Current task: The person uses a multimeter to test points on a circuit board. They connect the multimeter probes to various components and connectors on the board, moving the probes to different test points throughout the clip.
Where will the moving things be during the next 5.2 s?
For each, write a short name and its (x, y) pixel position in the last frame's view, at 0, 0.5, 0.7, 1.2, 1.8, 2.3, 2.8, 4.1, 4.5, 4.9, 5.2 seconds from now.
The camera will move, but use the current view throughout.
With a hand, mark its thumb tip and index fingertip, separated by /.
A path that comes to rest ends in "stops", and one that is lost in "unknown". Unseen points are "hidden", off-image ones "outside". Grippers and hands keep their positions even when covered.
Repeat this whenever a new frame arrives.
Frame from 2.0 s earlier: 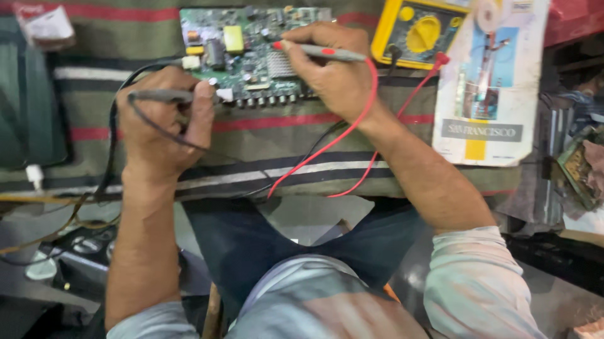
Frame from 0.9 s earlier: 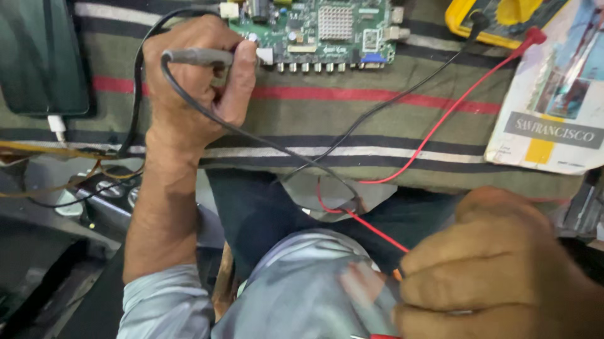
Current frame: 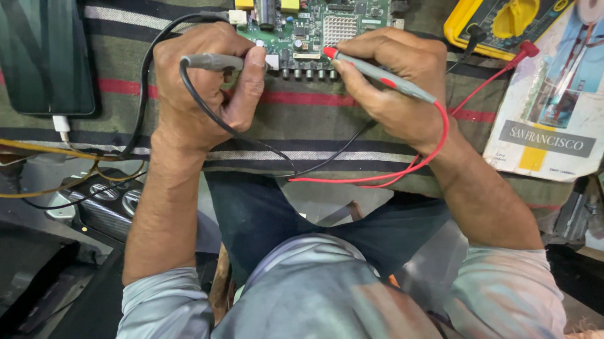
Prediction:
red and grey multimeter probe: (379, 74) (373, 72) (369, 76) (363, 75) (385, 57) (372, 55) (368, 56) (369, 58) (372, 55) (369, 56) (367, 58)
black and grey multimeter probe: (217, 62) (220, 61) (218, 61) (204, 64) (223, 58) (224, 59) (222, 60) (212, 62) (221, 61) stops
right hand: (343, 63)/(343, 54) (338, 61)/(340, 52) (334, 63)/(337, 54) (331, 65)/(335, 51) (342, 49)/(347, 32) (327, 50)/(331, 40) stops

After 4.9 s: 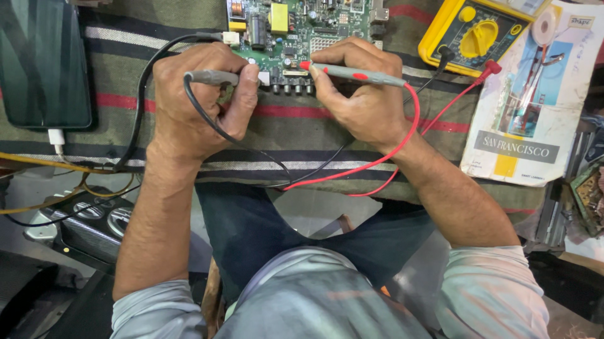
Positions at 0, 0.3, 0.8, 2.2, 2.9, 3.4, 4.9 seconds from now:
red and grey multimeter probe: (353, 74) (351, 76) (346, 79) (350, 81) (372, 76) (366, 81) (357, 86)
black and grey multimeter probe: (215, 77) (216, 78) (207, 80) (217, 77) (218, 79) (217, 77) (202, 80)
right hand: (314, 68)/(316, 61) (313, 70)/(314, 61) (312, 74)/(315, 65) (310, 80)/(310, 71) (330, 76)/(331, 68) (327, 80)/(327, 70) (321, 83)/(323, 70)

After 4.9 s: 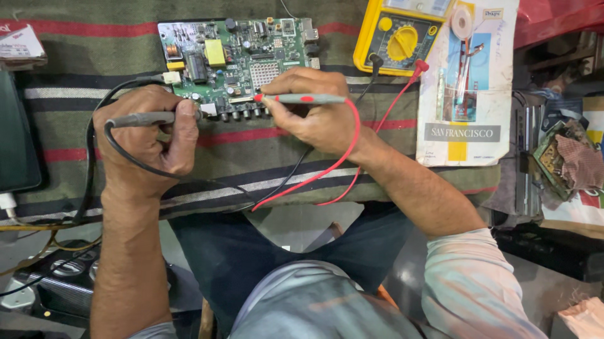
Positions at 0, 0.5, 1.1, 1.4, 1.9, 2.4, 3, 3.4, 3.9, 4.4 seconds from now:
red and grey multimeter probe: (300, 99) (312, 81) (308, 67) (304, 68) (301, 71) (300, 71) (294, 106) (289, 104) (289, 104) (312, 69)
black and grey multimeter probe: (146, 119) (160, 116) (159, 116) (159, 118) (153, 119) (152, 119) (162, 115) stops
right hand: (267, 102)/(265, 90) (274, 76)/(275, 65) (273, 62)/(273, 49) (270, 64)/(269, 50) (270, 68)/(267, 52) (268, 67)/(266, 52) (258, 109)/(253, 95) (254, 107)/(249, 93) (253, 109)/(247, 93) (276, 65)/(274, 54)

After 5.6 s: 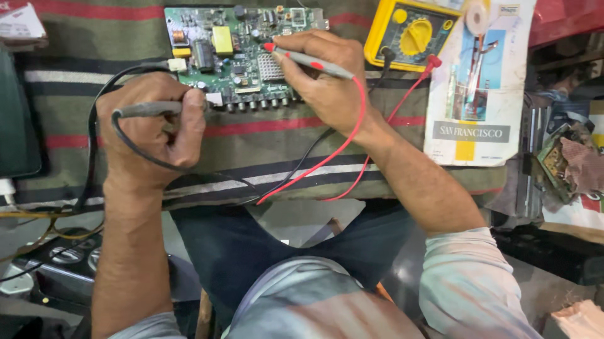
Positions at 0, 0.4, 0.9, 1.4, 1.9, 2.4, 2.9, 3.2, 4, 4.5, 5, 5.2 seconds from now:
red and grey multimeter probe: (310, 61) (345, 37) (348, 37) (336, 44) (324, 45) (317, 47) stops
black and grey multimeter probe: (154, 109) (168, 106) (178, 73) (172, 78) (171, 79) (165, 84) (157, 83) (155, 83) (153, 83) stops
left hand: (197, 86)/(185, 107) (209, 90)/(192, 107) (212, 93)/(195, 89) (211, 96)/(199, 85) (212, 98)/(200, 86) (208, 99)/(197, 91) (205, 98)/(195, 91) stops
right hand: (277, 56)/(276, 39) (308, 28)/(308, 14) (312, 31)/(315, 22) (299, 37)/(301, 28) (290, 42)/(289, 20) (287, 45)/(286, 22) stops

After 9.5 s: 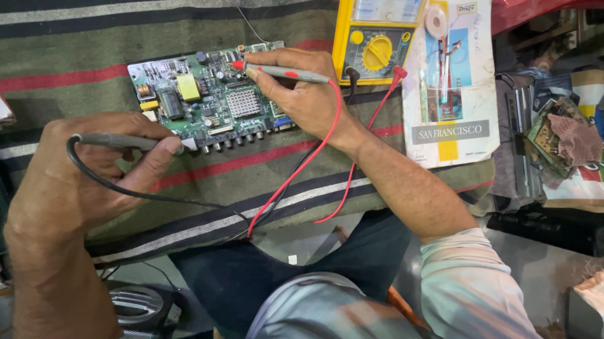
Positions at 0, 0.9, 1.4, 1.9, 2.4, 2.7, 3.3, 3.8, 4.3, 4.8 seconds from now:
red and grey multimeter probe: (282, 73) (282, 72) (281, 72) (285, 71) (293, 64) (292, 65) (288, 66) (281, 72) stops
black and grey multimeter probe: (121, 141) (121, 143) (121, 142) (128, 140) (142, 127) (139, 122) (141, 120) (127, 131) stops
left hand: (175, 145)/(163, 139) (176, 147)/(161, 143) (176, 147)/(163, 140) (177, 144)/(167, 138) (181, 137)/(168, 130) (181, 133)/(163, 129) (183, 132)/(167, 129) (178, 138)/(162, 138) stops
right hand: (252, 75)/(247, 57) (252, 76)/(246, 58) (252, 75)/(246, 58) (252, 71)/(249, 55) (259, 65)/(254, 53) (259, 66)/(253, 54) (254, 66)/(251, 54) (251, 73)/(249, 58) stops

